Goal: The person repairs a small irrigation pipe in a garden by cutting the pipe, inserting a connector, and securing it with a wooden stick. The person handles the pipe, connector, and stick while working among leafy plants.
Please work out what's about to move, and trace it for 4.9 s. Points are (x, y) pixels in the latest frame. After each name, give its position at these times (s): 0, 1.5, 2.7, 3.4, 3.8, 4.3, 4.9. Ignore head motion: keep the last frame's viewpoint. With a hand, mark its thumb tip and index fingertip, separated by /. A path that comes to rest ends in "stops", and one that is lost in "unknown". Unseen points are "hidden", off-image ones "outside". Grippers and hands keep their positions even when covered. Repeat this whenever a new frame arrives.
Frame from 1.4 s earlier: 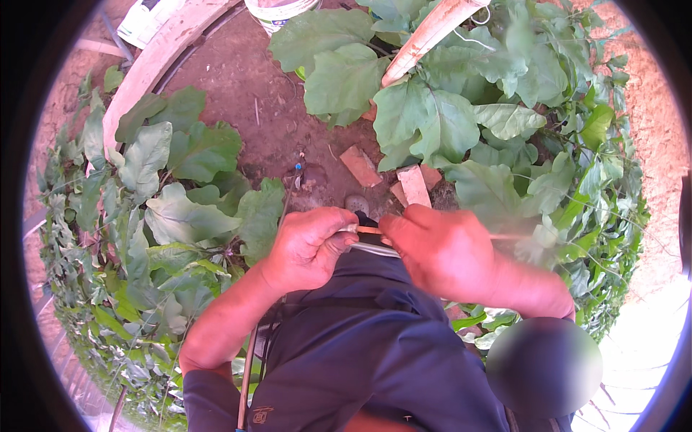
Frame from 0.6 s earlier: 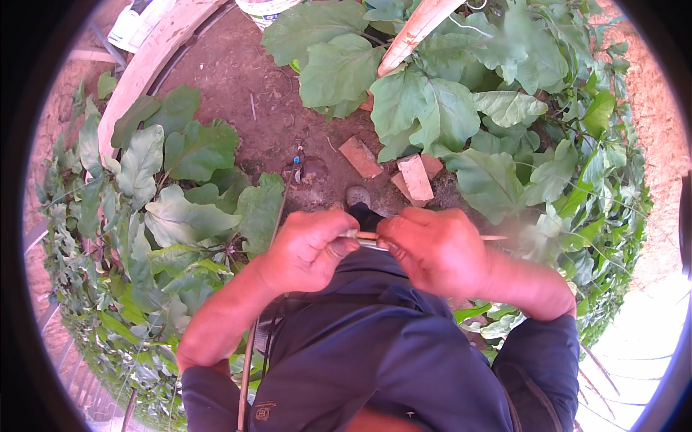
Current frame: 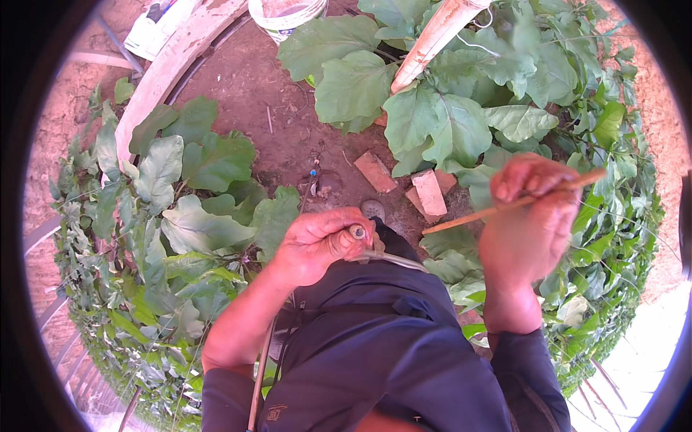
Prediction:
thin wooden stick: (517, 202) (434, 196) (444, 232) (435, 238) (439, 233) (437, 244) (395, 227)
translucent flexible hose: (357, 232) (356, 229) (373, 237) (379, 237) (380, 257) (380, 286) (366, 217)
small dark pipe insert: (358, 232) hidden hidden hidden hidden hidden (374, 218)
left hand: (348, 239)/(369, 232) (375, 227)/(379, 214) (386, 241)/(382, 234) (377, 239)/(382, 240) (376, 263)/(384, 257) (371, 296)/(382, 284) (347, 215)/(370, 214)
right hand: (572, 203)/(538, 179) (484, 171)/(477, 174) (420, 247)/(408, 222) (411, 247)/(405, 234) (412, 255)/(408, 244) (418, 277)/(408, 267) (393, 234)/(382, 231)

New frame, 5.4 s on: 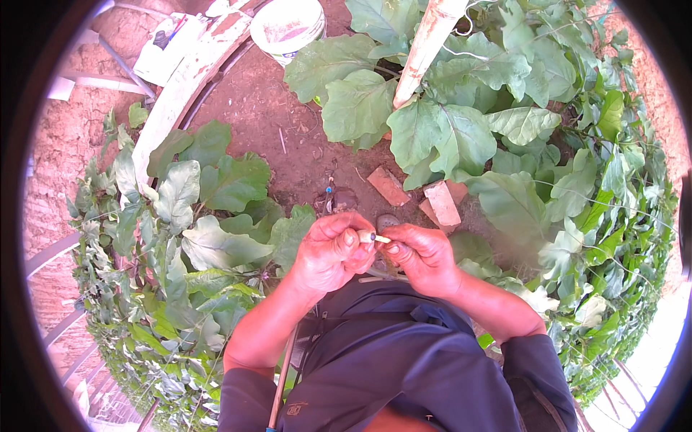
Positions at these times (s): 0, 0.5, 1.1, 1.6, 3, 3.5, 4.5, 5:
thin wooden stick: (389, 241) (389, 234) (387, 233) (372, 241) (381, 220) (385, 216) (384, 259) (388, 240)
translucent flexible hose: (364, 237) (353, 232) (345, 242) (350, 227) (384, 238) (391, 239) (406, 243) (389, 250)
silver metal connector sleeve: hidden hidden (405, 244) (437, 207) (391, 242) (399, 240) (418, 240) (414, 250)
small dark pipe insert: (373, 237) (371, 234) (363, 214) (366, 189) (386, 203) (390, 204) (400, 217) (395, 223)
left hand: (341, 236)/(369, 237) (348, 247)/(368, 223) (377, 238)/(383, 217) (376, 215)/(377, 213) (378, 241)/(371, 222) (378, 244)/(370, 225) (407, 243)/(406, 229) (402, 253)/(394, 242)
right hand: (386, 248)/(378, 237) (384, 240)/(383, 231) (402, 201)/(376, 219) (417, 217)/(424, 201) (393, 253)/(391, 233) (391, 254)/(393, 231) (414, 252)/(412, 229) (409, 262)/(411, 241)

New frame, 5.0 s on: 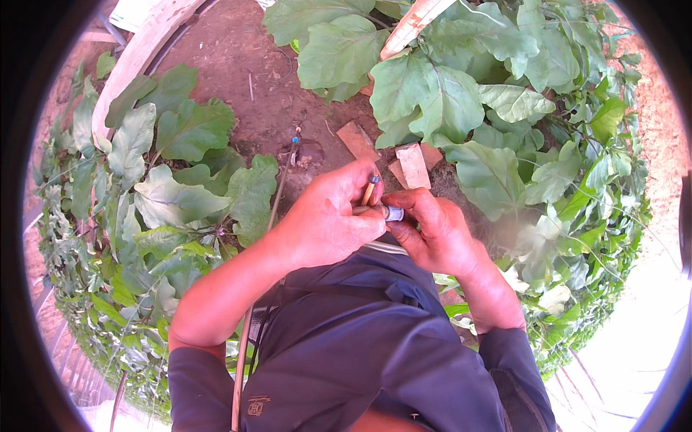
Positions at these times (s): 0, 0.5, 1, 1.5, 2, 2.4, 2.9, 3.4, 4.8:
thin wooden stick: (365, 199) (351, 192) (353, 215) (354, 214) (362, 215) (361, 216) (362, 224) (363, 203) (343, 219)
translucent flexible hose: (365, 212) (356, 205) (372, 201) (370, 202) (369, 222) (371, 229) (378, 227) (376, 213) (352, 211)
silver metal connector sleeve: (394, 214) (380, 208) (383, 205) (382, 208) (383, 223) (386, 231) (393, 227) (387, 219) hidden
small dark pipe insert: (375, 179) (355, 175) (363, 171) (361, 182) (366, 211) (364, 211) (374, 198) (369, 184) (346, 179)
left hand: (380, 216)/(373, 203) (367, 209)/(363, 200) (371, 201)/(367, 192) (373, 205)/(364, 195) (370, 226)/(366, 222) (365, 234)/(365, 231) (383, 229)/(373, 221) (381, 215)/(369, 200) (350, 200)/(351, 198)
right hand: (386, 227)/(392, 202) (374, 223)/(379, 203) (381, 215)/(388, 194) (370, 217)/(383, 197) (373, 234)/(381, 215) (375, 243)/(387, 222) (385, 240)/(390, 215) (374, 233)/(386, 212) (356, 211)/(361, 193)

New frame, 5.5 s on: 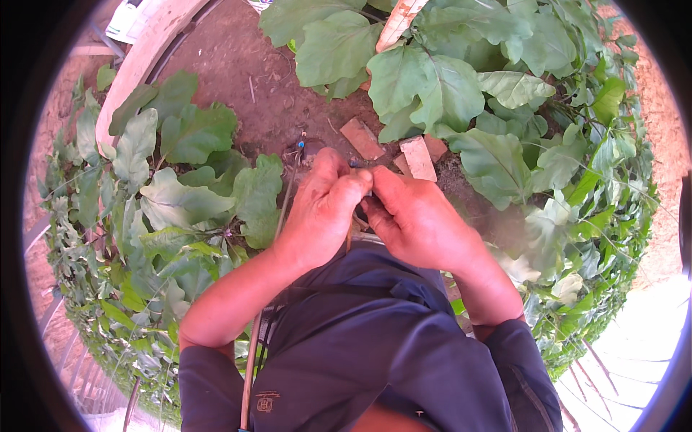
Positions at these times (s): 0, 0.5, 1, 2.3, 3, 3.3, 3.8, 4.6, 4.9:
thin wooden stick: (350, 214) (347, 210) (426, 149) (432, 190) (466, 227) (471, 229) (461, 237) (513, 212) (521, 167)
translucent flexible hose: (362, 181) (349, 206) (342, 181) (364, 190) (375, 203) (376, 208) (371, 217) (341, 219) (355, 200)
silver metal connector sleeve: hidden (349, 206) (341, 181) (343, 189) (357, 204) (359, 210) hidden hidden (347, 202)
small dark pipe insert: (353, 163) (331, 166) (444, 79) (383, 172) (389, 205) (387, 210) hidden hidden (358, 200)
left hand: (355, 172)/(352, 185) (348, 177)/(346, 185) (335, 177)/(344, 146) (355, 195)/(367, 182) (376, 213)/(378, 195) (377, 220)/(384, 203) (378, 228)/(378, 212) (346, 214)/(339, 222) (370, 215)/(365, 194)
right hand: (371, 207)/(371, 190) (341, 228)/(362, 194) (417, 142)/(417, 137) (427, 197)/(425, 174) (451, 236)/(434, 208) (449, 243)/(438, 212) (441, 245)/(426, 225) (495, 212)/(492, 204) (509, 170)/(499, 162)

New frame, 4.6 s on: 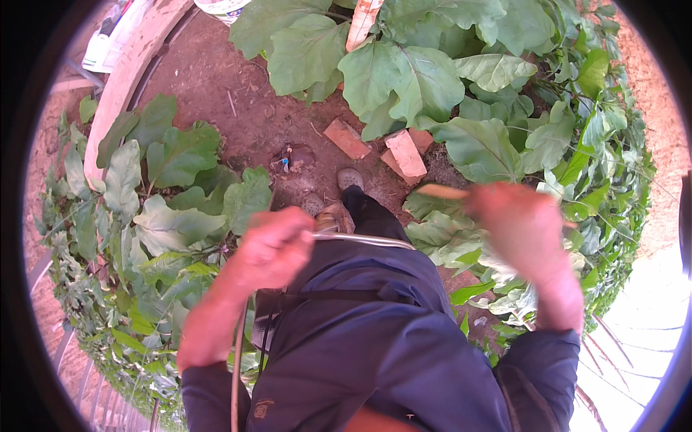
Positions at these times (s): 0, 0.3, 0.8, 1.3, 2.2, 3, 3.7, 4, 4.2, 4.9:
thin wooden stick: (497, 205) (498, 160) (444, 183) (398, 196) (438, 232) (445, 242) (429, 239) (432, 233) (430, 237) (429, 253)
translucent flexible hose: (318, 234) (329, 214) (323, 202) (325, 209) (338, 227) (346, 235) (338, 229) (333, 214) (340, 222) (344, 230)
silver metal connector sleeve: hidden (321, 216) (312, 205) (302, 211) (322, 230) hidden hidden hidden hidden hidden
small dark pipe insert: hidden (332, 214) (327, 201) (333, 211) (343, 228) hidden hidden (336, 214) (343, 222) hidden
left hand: (322, 229)/(316, 237) (345, 228)/(339, 207) (331, 220)/(338, 197) (334, 200)/(333, 205) (342, 236)/(346, 226) (351, 244)/(353, 235) (344, 240)/(347, 230) (325, 222)/(333, 208) (329, 228)/(339, 211) (351, 242)/(354, 228)
right hand: (479, 208)/(474, 200) (485, 166)/(474, 157) (501, 174)/(499, 161) (410, 245)/(419, 219) (414, 246)/(392, 222) (410, 256)/(400, 237) (393, 252)/(380, 230) (405, 244)/(386, 209) (399, 248)/(379, 222) (397, 252)/(379, 233)

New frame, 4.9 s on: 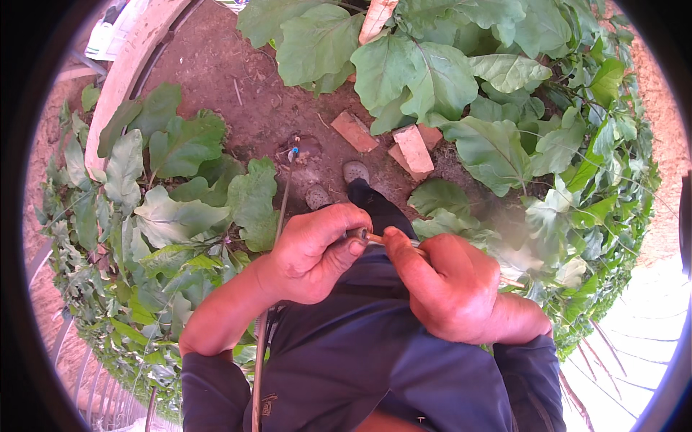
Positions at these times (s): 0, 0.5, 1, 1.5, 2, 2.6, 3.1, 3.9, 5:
thin wooden stick: (443, 260) (457, 260) (427, 239) (444, 222) (467, 233) (466, 244) (468, 251) (455, 268) (460, 248)
translucent flexible hose: (358, 233) (370, 237) (360, 222) (385, 214) (368, 220) (369, 227) (372, 238) (369, 263) (351, 225)
left hand: (365, 246)/(368, 232) (367, 252)/(373, 233) (363, 239)/(372, 191) (380, 238)/(390, 220) (359, 231)/(370, 228) (370, 237)/(377, 219) (373, 251)/(379, 237) (373, 275)/(379, 266) (329, 218)/(355, 221)
right hand: (410, 257)/(394, 239) (419, 262)/(394, 236) (401, 243)/(392, 210) (397, 226)/(401, 200) (433, 235)/(427, 213) (429, 243)/(423, 220) (425, 253)/(423, 232) (417, 281)/(418, 269) (415, 252)/(419, 229)

